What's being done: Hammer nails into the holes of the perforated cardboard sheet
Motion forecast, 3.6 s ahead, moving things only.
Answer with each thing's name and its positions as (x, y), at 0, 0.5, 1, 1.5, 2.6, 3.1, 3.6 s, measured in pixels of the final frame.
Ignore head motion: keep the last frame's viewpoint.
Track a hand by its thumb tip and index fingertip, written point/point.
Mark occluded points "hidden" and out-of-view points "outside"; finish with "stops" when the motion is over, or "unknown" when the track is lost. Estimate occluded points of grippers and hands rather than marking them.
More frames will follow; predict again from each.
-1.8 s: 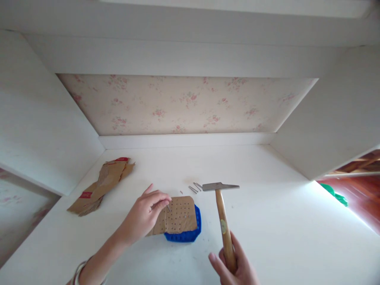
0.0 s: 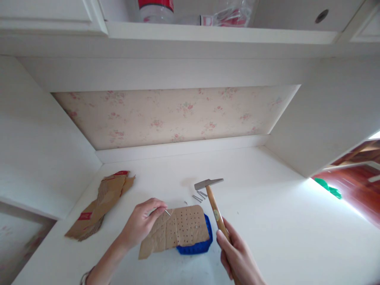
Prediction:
wooden-handled hammer: (217, 215) (229, 219) (228, 221) (216, 220) stops
left hand: (165, 207)/(168, 210) (191, 230)/(193, 219) (192, 225)/(196, 219) (191, 224)/(195, 220) (196, 229)/(202, 227) stops
right hand: (217, 227)/(214, 217) (232, 239)/(228, 227) (222, 244)/(225, 229) (207, 239)/(211, 226) stops

